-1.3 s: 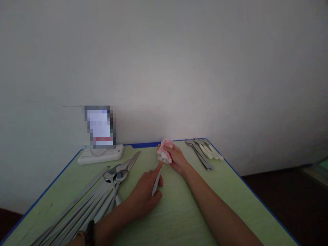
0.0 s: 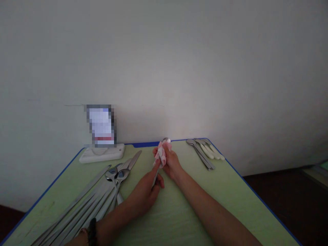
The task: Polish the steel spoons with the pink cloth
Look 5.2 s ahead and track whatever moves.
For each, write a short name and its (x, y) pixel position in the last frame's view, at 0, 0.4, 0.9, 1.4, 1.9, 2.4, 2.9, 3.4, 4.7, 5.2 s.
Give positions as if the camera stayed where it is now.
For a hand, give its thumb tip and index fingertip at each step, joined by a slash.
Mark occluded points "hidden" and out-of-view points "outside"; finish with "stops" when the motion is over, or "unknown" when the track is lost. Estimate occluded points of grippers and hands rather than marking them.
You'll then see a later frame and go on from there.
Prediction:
steel spoon: (159, 165) (164, 166) (161, 159) (162, 156) (159, 155) (159, 153) stops
pink cloth: (163, 152) (169, 150) (167, 150) (169, 147) (166, 149) (165, 147) (163, 147) (163, 147) (162, 149) (164, 146)
left hand: (156, 186)/(161, 158) (158, 191)/(165, 164) (155, 173)/(158, 161) (156, 163)/(159, 166) (155, 160)/(158, 165) (153, 157)/(156, 164) (154, 159)/(157, 167) (154, 158)/(155, 165) (153, 159)/(154, 164) (153, 160)/(154, 167)
right hand: (164, 142)/(156, 148) (172, 138)/(166, 142) (169, 139)/(162, 144) (171, 138)/(167, 140) (168, 139)/(164, 141) (168, 139)/(163, 141) (167, 138)/(161, 141) (167, 137)/(161, 139) (164, 140)/(162, 148) (168, 138)/(163, 142)

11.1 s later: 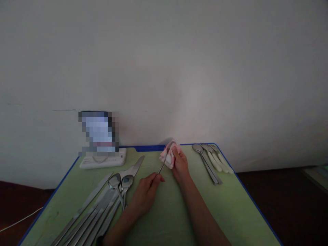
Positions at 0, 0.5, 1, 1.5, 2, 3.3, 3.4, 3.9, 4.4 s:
steel spoon: (163, 163) (159, 165) (163, 165) (170, 164) (166, 164) (168, 166) (168, 166) (165, 165) (165, 164)
pink cloth: (170, 154) (163, 162) (168, 157) (176, 152) (169, 156) (171, 157) (171, 157) (168, 154) (169, 155)
left hand: (159, 175)/(163, 182) (158, 173)/(161, 182) (160, 175)/(165, 181) (161, 177)/(166, 186) (160, 176)/(158, 192) (161, 179)/(157, 194) (160, 179)/(157, 194) (159, 177)/(157, 192) (160, 177)/(158, 191)
right hand: (173, 147)/(169, 147) (164, 153)/(159, 154) (172, 147)/(167, 147) (180, 144)/(177, 143) (173, 146)/(168, 146) (182, 147)/(180, 142) (180, 150)/(179, 143) (172, 151)/(171, 144) (174, 147)/(171, 144)

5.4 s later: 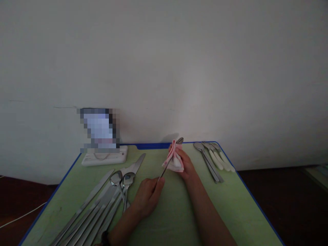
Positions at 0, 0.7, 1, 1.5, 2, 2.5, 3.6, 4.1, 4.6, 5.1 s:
steel spoon: (168, 164) (170, 165) (167, 163) (172, 163) (171, 164) (169, 164) (166, 166) (166, 179) stops
pink cloth: (174, 158) (176, 154) (172, 156) (178, 150) (179, 154) (175, 155) (174, 152) (172, 171) (174, 171) (176, 167)
left hand: (163, 177)/(158, 193) (165, 177)/(159, 195) (162, 174)/(159, 191) (161, 176)/(158, 193) (162, 176)/(158, 194) (162, 175)/(158, 193) (164, 176)/(162, 188) (165, 197)/(162, 197) (161, 199)/(163, 187) (161, 199)/(165, 181)
right hand: (174, 148)/(172, 145) (180, 143)/(179, 141) (175, 145)/(173, 142) (188, 142)/(186, 139) (181, 143)/(179, 142) (176, 145)/(173, 144) (175, 144)/(171, 142) (175, 160)/(167, 161) (178, 158)/(171, 161) (184, 155)/(176, 158)

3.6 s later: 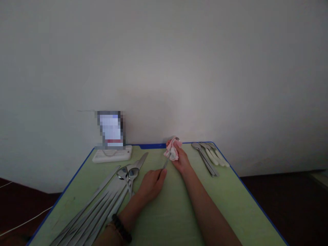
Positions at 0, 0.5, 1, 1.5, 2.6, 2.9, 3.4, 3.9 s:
steel spoon: (167, 161) (167, 172) (167, 171) (168, 173) stops
pink cloth: (173, 149) (172, 164) (173, 163) (175, 160) (173, 163) (173, 162) (176, 158) (172, 161)
left hand: (165, 169)/(164, 181) (166, 187)/(163, 189) (163, 188)/(165, 179) (163, 189)/(166, 174) stops
right hand: (174, 141)/(171, 141) (174, 153)/(167, 155) (176, 152)/(170, 155) (181, 149)/(174, 152) (172, 156)/(168, 155) (175, 152)/(169, 154) (181, 149)/(173, 152) (175, 151)/(167, 155)

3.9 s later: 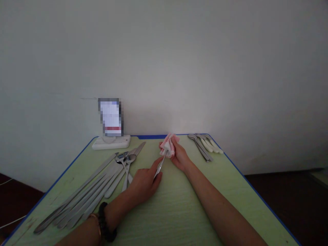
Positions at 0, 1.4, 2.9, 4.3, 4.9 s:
left hand: (160, 172)/(162, 157) (159, 173)/(159, 170) stops
right hand: (171, 136)/(164, 140) (172, 136)/(165, 139) (181, 135)/(168, 135) (171, 137)/(166, 140) (175, 136)/(169, 139)

